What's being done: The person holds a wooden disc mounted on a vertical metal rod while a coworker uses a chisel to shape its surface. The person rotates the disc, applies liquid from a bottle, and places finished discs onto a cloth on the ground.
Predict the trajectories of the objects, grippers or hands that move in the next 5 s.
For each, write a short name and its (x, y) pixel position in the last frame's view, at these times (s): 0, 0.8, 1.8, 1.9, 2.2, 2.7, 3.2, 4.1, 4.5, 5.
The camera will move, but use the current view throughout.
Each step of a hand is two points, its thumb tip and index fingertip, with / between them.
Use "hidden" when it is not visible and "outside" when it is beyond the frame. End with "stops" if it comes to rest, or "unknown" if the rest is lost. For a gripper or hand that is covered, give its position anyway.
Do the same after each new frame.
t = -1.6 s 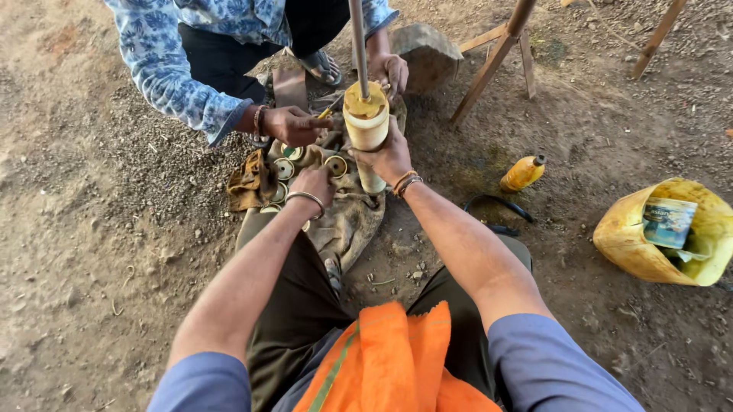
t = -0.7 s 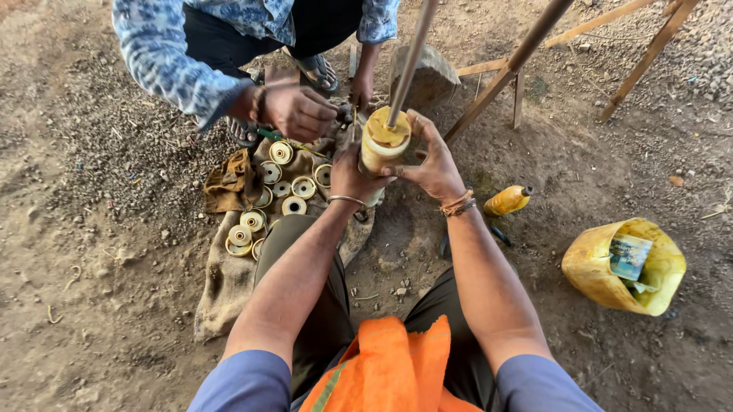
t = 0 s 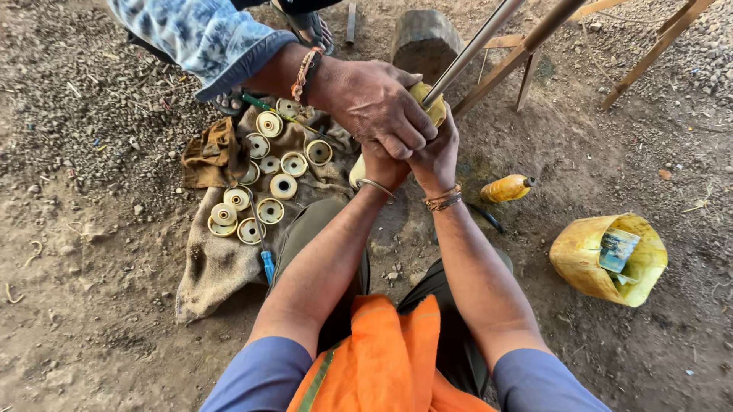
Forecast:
cream cylindrical disc stack on a metal rod: (384, 154) (410, 135) (417, 132) (418, 128) (414, 129) (411, 127) (398, 128) (402, 138) (401, 135) (397, 129)
yellow notched cap disc: (428, 104) hidden (449, 75) (453, 73) (448, 74) (452, 75) (450, 53) (490, 26) (493, 19) (462, 34)
left hand: (420, 142)/(406, 124) (435, 138)/(408, 100) (436, 144)/(419, 114) (435, 145)/(417, 108) (428, 146)/(415, 106) (435, 145)/(408, 98) (427, 144)/(400, 95) (429, 154)/(403, 105) (427, 148)/(400, 103) (423, 144)/(395, 101)
right hand: (391, 137)/(422, 96) (400, 141)/(417, 106) (458, 85)/(462, 53) (450, 85)/(466, 50) (407, 113)/(449, 63) (415, 96)/(500, 51) (412, 69)/(455, 36) (437, 51)/(506, 13) (426, 48)/outside (436, 36)/(454, 39)

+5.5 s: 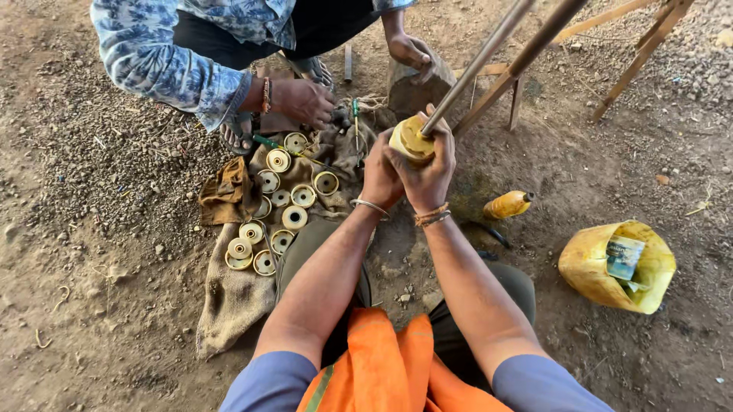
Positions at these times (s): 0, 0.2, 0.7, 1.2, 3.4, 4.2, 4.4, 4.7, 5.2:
cream cylindrical disc stack on a metal rod: (396, 158) (399, 162) (404, 157) (408, 160) (395, 166) (381, 191) (397, 188) (403, 188) (393, 178)
yellow notched cap disc: (417, 136) (422, 139) (492, 43) (502, 46) hidden hidden hidden hidden (318, 213)
cream notched cap disc: hidden hidden (410, 146) (413, 149) (411, 144) (428, 163) (449, 162) (456, 167) (441, 157)
left hand: (419, 156)/(402, 128) (423, 163)/(403, 132) (431, 169)/(405, 131) (432, 169)/(405, 130) (432, 169)/(405, 131) (440, 181)/(405, 138) (455, 184)/(429, 139) (461, 191)/(438, 144) (450, 184)/(422, 134)
right hand: (388, 149)/(422, 121) (387, 153)/(440, 122) (441, 60)/(486, 14) (434, 68)/(509, 38) outside (366, 264)/(377, 263) (346, 269)/(357, 272) (331, 254)/(340, 263) (301, 215)/(319, 213)

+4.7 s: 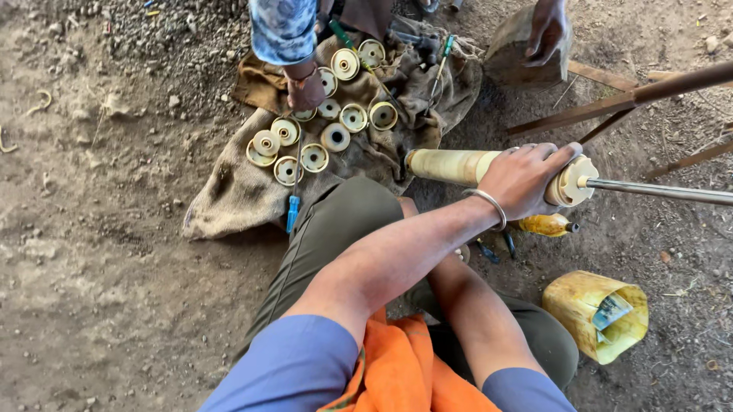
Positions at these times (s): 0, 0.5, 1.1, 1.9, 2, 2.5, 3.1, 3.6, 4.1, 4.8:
cream cylindrical disc stack on a metal rod: (499, 172) (500, 158) (494, 162) (486, 156) (488, 159) (494, 157) stops
yellow notched cap disc: hidden (390, 152) (389, 141) (388, 125) (388, 125) (388, 125) (388, 125) (388, 125) (386, 121) (384, 118)
cream notched cap disc: (577, 181) (574, 164) (568, 181) (550, 178) (555, 183) (561, 182) (560, 171) (562, 174) (563, 172) (568, 173)
yellowish cup-shaped disc: (383, 116) (383, 116) (383, 116) (383, 116) (383, 116) (386, 112) (370, 90) stops
small yellow impeller disc: hidden hidden hidden hidden hidden hidden hidden (391, 113) (372, 97) (372, 97)
flat cream disc with a center hole: (329, 109) (329, 109) (329, 109) (350, 105) (355, 113) stops
left hand: (561, 207)/(576, 146) (560, 196)/(571, 128) (554, 199)/(569, 146) (538, 199)/(552, 140) (539, 198)/(556, 149) (541, 203)/(565, 145) (541, 190)/(560, 135) (544, 197)/(561, 140) (547, 192)/(563, 137) (551, 198)/(567, 139)
right hand: (375, 198)/(376, 210) (360, 141)/(375, 146) (358, 111)/(365, 106) (336, 86)/(359, 65) (344, 97)/(362, 78) (373, 95)/(410, 75) (360, 77)/(388, 42) (388, 96)/(404, 94) (363, 118)/(383, 100) (369, 108)/(403, 93)

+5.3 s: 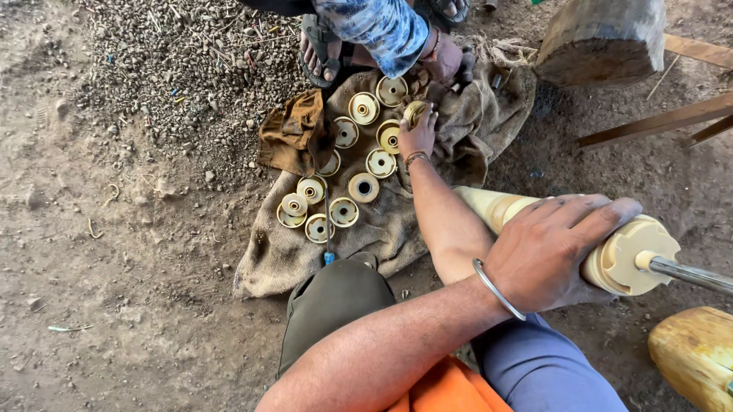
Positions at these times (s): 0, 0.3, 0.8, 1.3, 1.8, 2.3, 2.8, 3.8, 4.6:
cream cylindrical disc stack on a metal rod: (547, 228) (546, 228) (568, 239) (601, 244) (583, 261) (557, 241) (540, 238) (559, 235) (565, 235)
yellow notched cap disc: (415, 113) (436, 115) stops
cream notched cap disc: (638, 256) (641, 255) (649, 240) (642, 236) (649, 264) (653, 266) (649, 260) (703, 263) (699, 257)
left hand: (611, 290)/(630, 210) (620, 291)/(640, 205) (642, 283)/(651, 203) (619, 267)/(622, 196) (614, 277)/(616, 213) (619, 265)/(617, 202) (621, 265)/(615, 208) (617, 268)/(620, 199) (614, 265)/(616, 198)
right hand: (394, 95)/(445, 63) (390, 121)/(449, 95) (438, 255)/(444, 222) (616, 293)/(724, 221) (622, 298)/(682, 232) (629, 295)/(678, 249) (655, 275)/(683, 261) (690, 273)/(722, 259) (694, 269)/outside

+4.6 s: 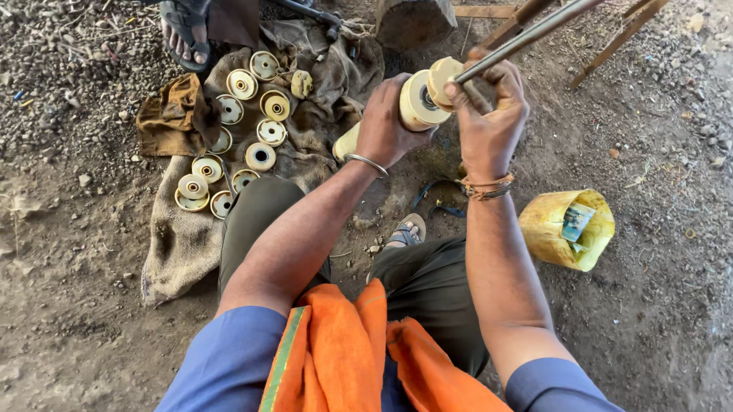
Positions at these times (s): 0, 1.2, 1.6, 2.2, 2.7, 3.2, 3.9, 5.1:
cream notched cap disc: (448, 81) (445, 86) (421, 95) (415, 95) (496, 51) (436, 85) (415, 95) outside
thick cream ring with a dark center: (423, 100) (411, 101) (409, 103) (406, 105) (418, 101) (410, 102) (405, 103) (404, 93)
left hand: (432, 131)/(411, 76) (417, 111)/(404, 75) (416, 112)/(405, 82) (424, 128)/(400, 77) (427, 133)/(404, 78) (418, 132)/(400, 77) (421, 128)/(398, 78) (417, 123)/(390, 73)
right hand: (446, 87)/(472, 65) (414, 114)/(496, 64) (372, 117)/(403, 66) (415, 104)/(427, 86) (500, 54)/(518, 33) (404, 116)/(460, 62) (413, 102)/(427, 83) outside

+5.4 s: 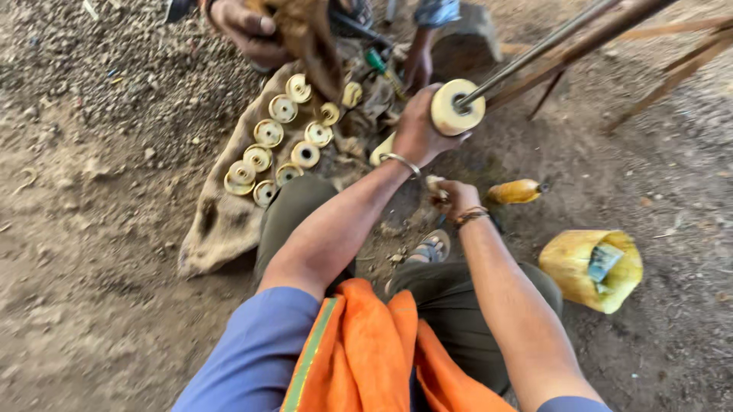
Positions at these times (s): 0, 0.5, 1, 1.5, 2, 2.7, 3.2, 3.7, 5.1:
cream cylindrical disc stack on a metal rod: (429, 124) (392, 144) (417, 143) (443, 142) (448, 144) (454, 146) (474, 133) (479, 128) (445, 125)
small cream impeller disc: hidden (355, 173) (351, 133) stops
thick cream ring with a dark center: (458, 106) hidden hidden hidden hidden hidden (489, 118) (494, 118) outside
left hand: (463, 134)/(443, 85) (470, 153)/(455, 107) (486, 136)/(473, 92) (482, 145)/(476, 108) (476, 143)/(473, 113) (464, 132)/(458, 116) (494, 143)/(481, 100) (492, 147)/(487, 99) (474, 138)/(462, 96)
right hand: (436, 172)/(427, 172) (346, 197)/(346, 190) (486, 156)/(491, 134) (463, 161)/(476, 129) (461, 163)/(476, 137) (463, 172)/(488, 140) (461, 140)/(509, 101) (467, 127)/(506, 94) outside

